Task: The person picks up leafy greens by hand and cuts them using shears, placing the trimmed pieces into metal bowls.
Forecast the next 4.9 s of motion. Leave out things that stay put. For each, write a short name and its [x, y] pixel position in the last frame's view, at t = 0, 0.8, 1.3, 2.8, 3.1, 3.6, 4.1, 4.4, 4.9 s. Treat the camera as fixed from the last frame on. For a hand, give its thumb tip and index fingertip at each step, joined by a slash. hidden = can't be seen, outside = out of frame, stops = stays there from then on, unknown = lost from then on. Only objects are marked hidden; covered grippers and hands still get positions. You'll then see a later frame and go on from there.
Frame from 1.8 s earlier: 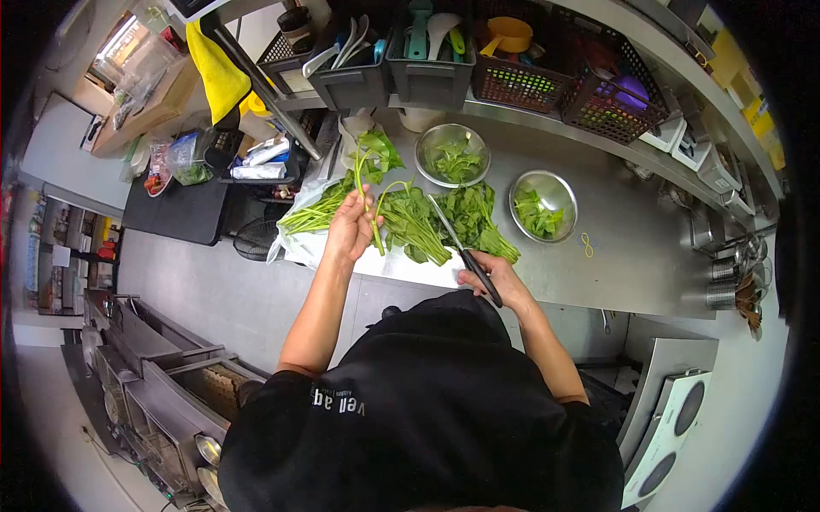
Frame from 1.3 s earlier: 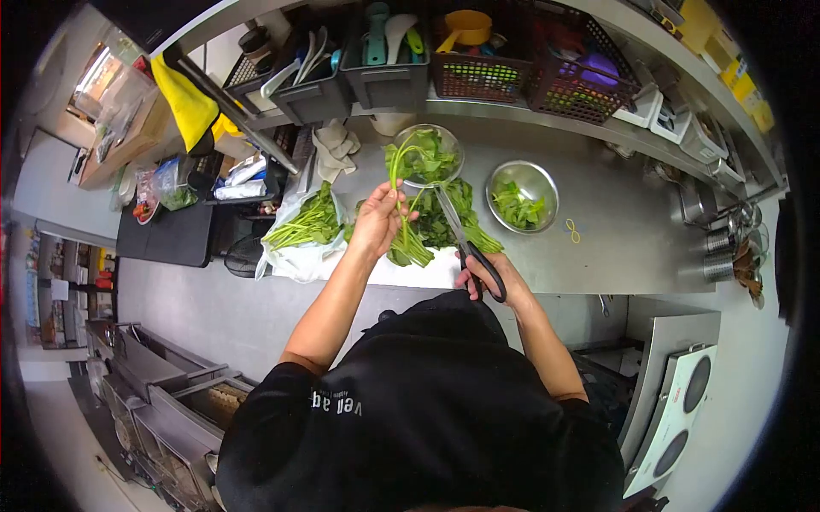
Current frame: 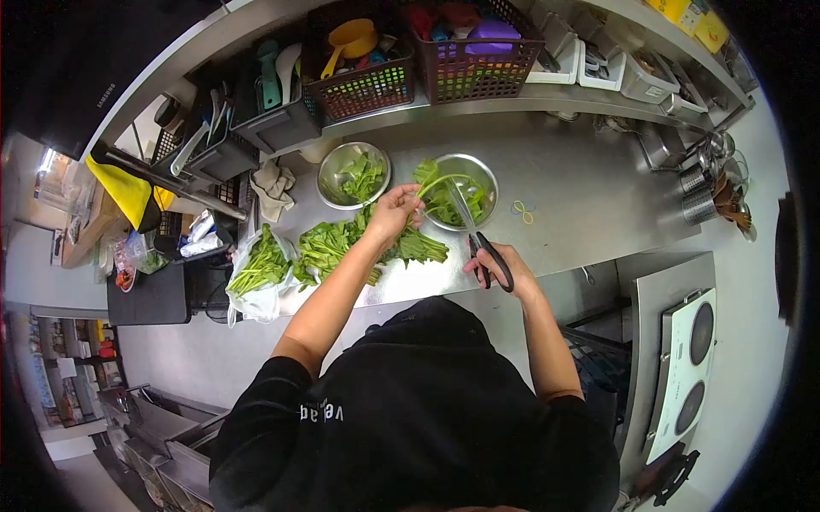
black-handled kitchen shears: [474, 234] [471, 230] [504, 227] [461, 230] [467, 225] [432, 234] [347, 215] [349, 204] [401, 219]
long curved leafy stalks: [420, 192] [423, 203] [413, 196] [399, 210] [410, 206] [370, 200] [318, 200] [304, 203] [244, 267]
left hand: [417, 196]/[419, 184] [422, 202]/[426, 197] [411, 196]/[413, 190] [397, 208]/[396, 201] [410, 206]/[409, 200] [365, 198]/[365, 194] [314, 200]/[314, 195] [302, 198]/[301, 195] [238, 266]/[241, 262]
right hand: [477, 244]/[470, 252] [473, 237]/[476, 259] [515, 231]/[492, 235] [454, 236]/[457, 255] [463, 237]/[466, 254] [442, 225]/[425, 245] [339, 197]/[349, 226] [336, 198]/[348, 215] [400, 217]/[401, 232]

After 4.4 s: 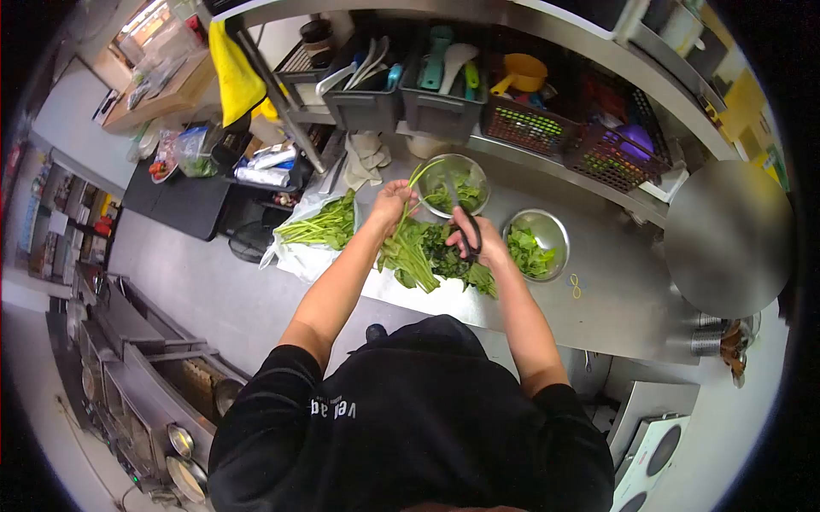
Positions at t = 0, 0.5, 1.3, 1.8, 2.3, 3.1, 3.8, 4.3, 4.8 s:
black-handled kitchen shears: [460, 215] [491, 248] [485, 265] [482, 268] [465, 263] [475, 268] [461, 266] [472, 283] [529, 301]
long curved leafy stalks: [409, 191] [315, 220] hidden hidden hidden hidden hidden hidden hidden
small bunch of leafy stalks: hidden hidden hidden [398, 266] [387, 263] [386, 232] [374, 225] [437, 256] [505, 261]
left hand: [410, 185]/[409, 181] [309, 216]/[313, 213] [423, 268]/[413, 277] [394, 262]/[400, 264] [396, 271]/[393, 267] [383, 248]/[383, 240] [375, 237]/[367, 233] [431, 261]/[424, 253] [494, 269]/[490, 260]
right hand: [455, 204]/[451, 223] [494, 247]/[483, 259] [485, 262]/[477, 274] [480, 268]/[474, 278] [463, 263]/[459, 277] [477, 268]/[469, 278] [457, 275]/[454, 280] [467, 309]/[472, 288] [525, 315]/[523, 315]

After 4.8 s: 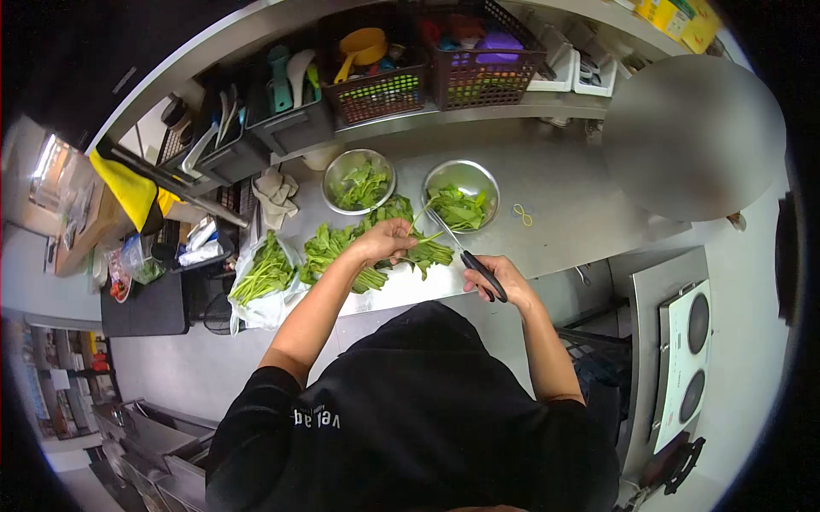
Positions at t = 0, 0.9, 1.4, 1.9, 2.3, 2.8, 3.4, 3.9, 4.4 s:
black-handled kitchen shears: [463, 253] [494, 242] [500, 223] [488, 241] [484, 237] [489, 238] [493, 237] [518, 218] [483, 241]
small bunch of leafy stalks: [424, 228] [459, 219] [453, 212] [436, 206] [432, 211] [438, 217] [437, 217] [432, 219] [416, 215]
left hand: [416, 240]/[410, 234] [453, 229]/[448, 222] [441, 215]/[439, 217] [418, 213]/[415, 215] [414, 216]/[412, 218] [421, 222]/[419, 224] [419, 218]/[415, 219] [413, 225]/[414, 229] [394, 224]/[390, 226]
right hand: [463, 270]/[465, 269] [493, 253]/[492, 259] [501, 229]/[495, 235] [488, 253]/[486, 257] [485, 247]/[488, 259] [489, 247]/[491, 257] [493, 247]/[498, 255] [526, 224]/[505, 228] [487, 254]/[478, 250]

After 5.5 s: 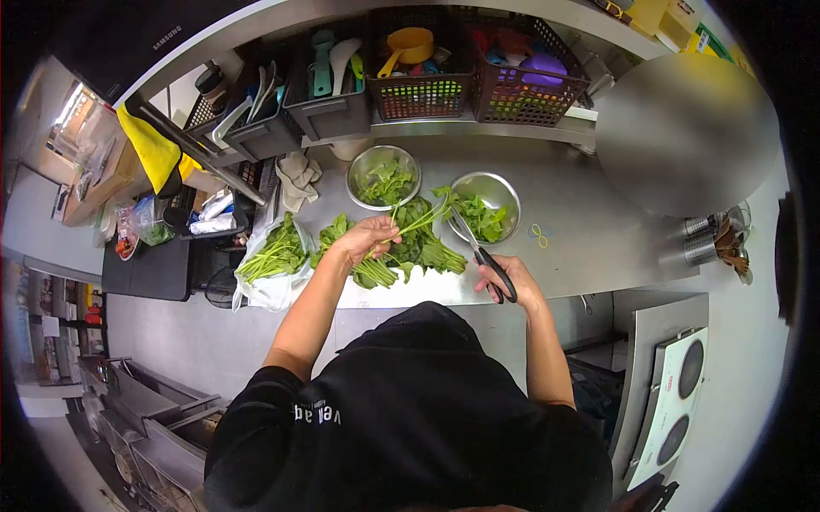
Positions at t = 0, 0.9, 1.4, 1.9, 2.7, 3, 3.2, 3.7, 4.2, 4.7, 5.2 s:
black-handled kitchen shears: [478, 251] [511, 256] [430, 235] [397, 217] [428, 245] [424, 250] [419, 256] [411, 257] [381, 274] [330, 283] [291, 295]
small bunch of leafy stalks: [418, 223] [451, 214] [395, 201] [344, 201] hidden hidden hidden hidden hidden hidden hidden
green stalk with broad leaf: hidden hidden hidden hidden hidden hidden hidden [316, 250] [324, 247] [302, 267] [272, 291]
left hand: [397, 226]/[394, 228] [437, 213]/[433, 214] [385, 203]/[379, 206] [338, 202]/[337, 199] [276, 257]/[272, 248] [361, 259]/[348, 257] [358, 255]/[343, 252] [313, 249]/[314, 246] [319, 246]/[320, 244] [295, 259]/[301, 260] [265, 279]/[272, 279]
right hand: [478, 265]/[478, 270] [510, 265]/[507, 274] [429, 235]/[434, 257] [398, 219]/[403, 236] [425, 245]/[431, 260] [421, 251]/[427, 265] [416, 263]/[422, 270] [410, 267]/[415, 273] [384, 289]/[387, 282] [331, 289]/[347, 300] [287, 299]/[313, 308]

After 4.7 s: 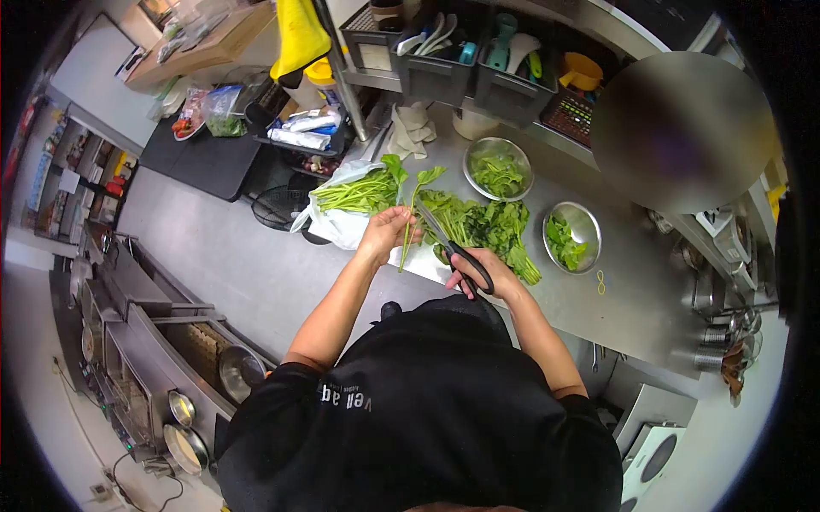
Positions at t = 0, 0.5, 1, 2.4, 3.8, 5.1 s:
black-handled kitchen shears: [448, 246] [398, 241] [384, 237] [385, 225] [416, 222] [558, 251]
green stalk with broad leaf: [410, 218] [361, 227] [342, 236] hidden hidden hidden
broad leaf sprig: hidden hidden [345, 180] [343, 172] [390, 150] [550, 196]
left hand: [406, 207]/[411, 210] [359, 213]/[365, 216] [345, 218]/[350, 217] [340, 199]/[343, 206] [384, 177]/[385, 177] [526, 201]/[520, 203]
right hand: [451, 252]/[455, 269] [397, 243]/[412, 262] [384, 232]/[399, 253] [382, 224]/[394, 242] [409, 233]/[417, 241] [552, 262]/[550, 254]

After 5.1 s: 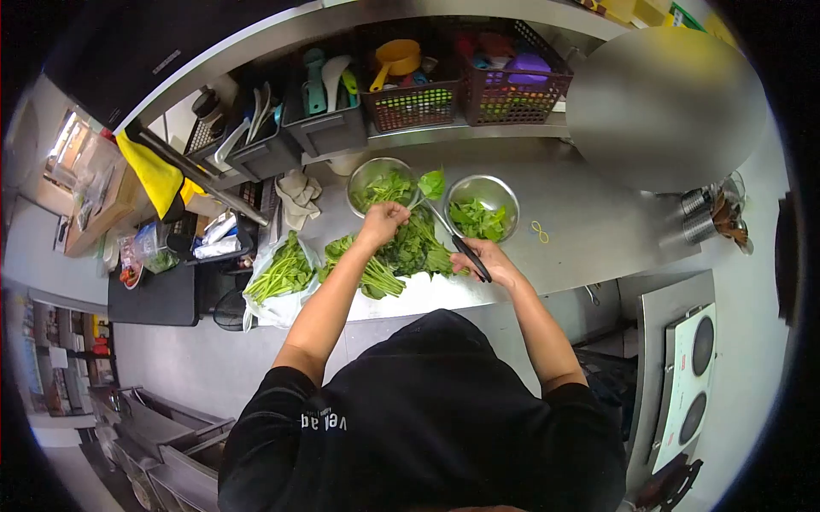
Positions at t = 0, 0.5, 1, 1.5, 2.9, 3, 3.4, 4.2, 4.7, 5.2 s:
black-handled kitchen shears: [456, 238] [494, 247] [516, 246] [459, 237] [479, 245] [480, 244] [462, 243] [422, 266] [401, 272] [398, 267]
broad leaf sprig: [427, 191] [475, 196] [437, 217] hidden hidden hidden hidden hidden hidden hidden
forked stalk with small leaves: hidden hidden hidden hidden [352, 265] [346, 263] [321, 255] [329, 255] [334, 258] [331, 264]
left hand: [407, 210]/[404, 214] [452, 207]/[446, 211] [424, 206]/[423, 208] [272, 263]/[273, 264] [356, 255]/[358, 261] [348, 254]/[348, 257] [319, 254]/[317, 246] [331, 253]/[326, 244] [330, 253]/[329, 245] [328, 259]/[327, 250]
right hand: [452, 254]/[454, 244] [491, 258]/[490, 253] [512, 248]/[506, 253] [455, 239]/[456, 248] [476, 248]/[472, 254] [478, 245]/[473, 252] [457, 246]/[458, 256] [424, 286]/[422, 272] [406, 291]/[403, 279] [401, 289]/[398, 273]

